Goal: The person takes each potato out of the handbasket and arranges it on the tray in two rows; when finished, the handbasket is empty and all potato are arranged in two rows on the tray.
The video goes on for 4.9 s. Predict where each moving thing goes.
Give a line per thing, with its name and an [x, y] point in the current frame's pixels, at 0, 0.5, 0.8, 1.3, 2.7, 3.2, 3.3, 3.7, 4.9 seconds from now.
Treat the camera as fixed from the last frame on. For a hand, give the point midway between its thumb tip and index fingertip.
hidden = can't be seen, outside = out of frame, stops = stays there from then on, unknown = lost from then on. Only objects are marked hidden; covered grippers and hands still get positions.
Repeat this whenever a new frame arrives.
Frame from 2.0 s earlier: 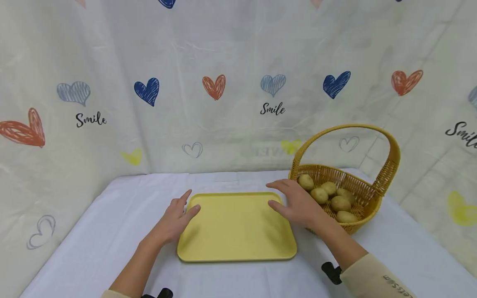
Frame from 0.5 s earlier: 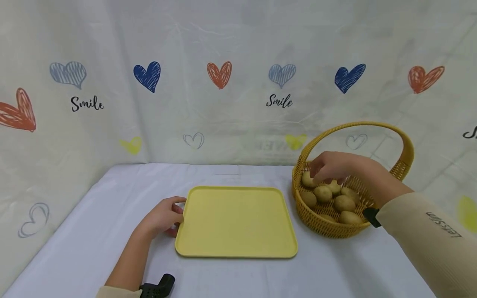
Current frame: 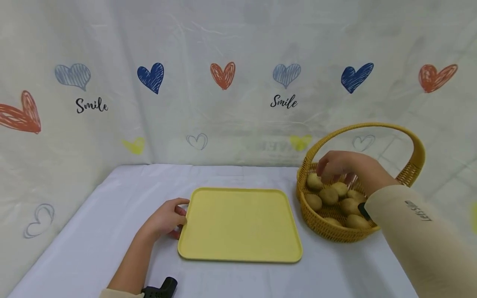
round pale potato: [329, 195] [329, 195] [329, 195] [330, 198] [329, 179] [330, 175] [330, 174] [325, 175] [279, 160]
right hand: [326, 179] [328, 187] [330, 190] [329, 194] [333, 175] [335, 170] [335, 169] [333, 169] [292, 158]

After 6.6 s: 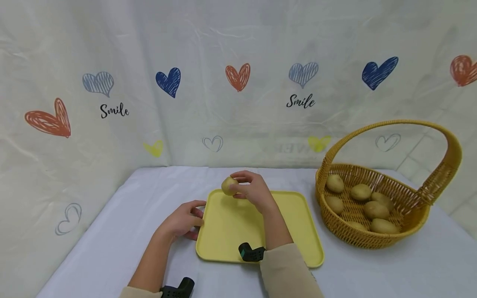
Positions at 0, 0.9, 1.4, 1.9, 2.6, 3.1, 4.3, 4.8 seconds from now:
round pale potato: [230, 186] [226, 198] stops
right hand: [236, 183] [230, 194] [231, 196] [230, 196] [236, 194] [240, 183] [275, 164] [290, 168]

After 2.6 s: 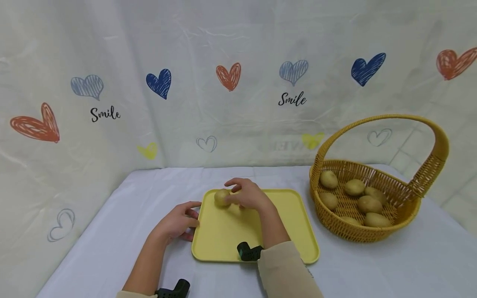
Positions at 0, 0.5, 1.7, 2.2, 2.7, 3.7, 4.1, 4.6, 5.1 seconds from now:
right hand: [230, 194] [234, 183] [268, 163] [283, 166] [297, 173] [330, 178] [327, 185] [328, 194] [329, 198]

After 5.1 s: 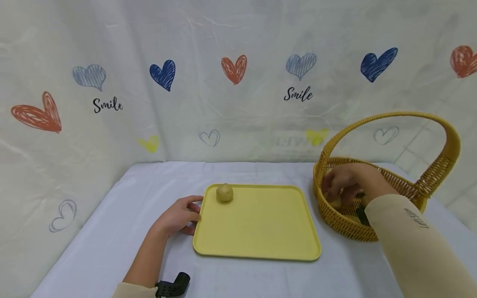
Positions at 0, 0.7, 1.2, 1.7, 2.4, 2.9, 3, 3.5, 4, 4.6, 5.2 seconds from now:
oval tan potato: [333, 199] [334, 188] [333, 177] [337, 168] [340, 163] [351, 155] [354, 151] [347, 142] [316, 141] [285, 148] [265, 158]
right hand: [333, 197] [337, 184] [336, 170] [341, 163] [348, 155] [363, 148] [367, 146] [364, 137] [331, 135] [295, 142] [273, 152]

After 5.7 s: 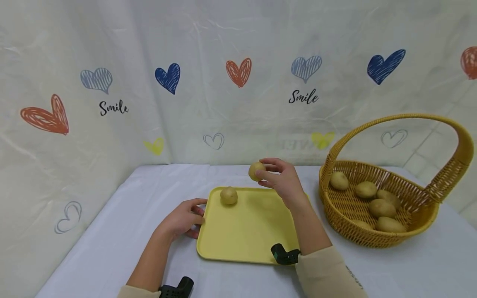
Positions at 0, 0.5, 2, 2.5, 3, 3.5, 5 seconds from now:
oval tan potato: [257, 171] [252, 185] [248, 199] stops
right hand: [264, 167] [256, 181] [251, 195] [251, 194] [253, 191] [257, 181] [277, 156]

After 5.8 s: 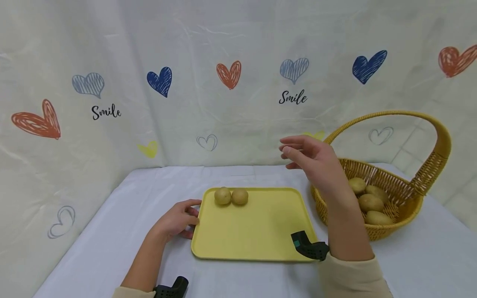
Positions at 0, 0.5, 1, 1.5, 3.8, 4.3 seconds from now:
right hand: [288, 145] [308, 139] [322, 138] [335, 141] unknown

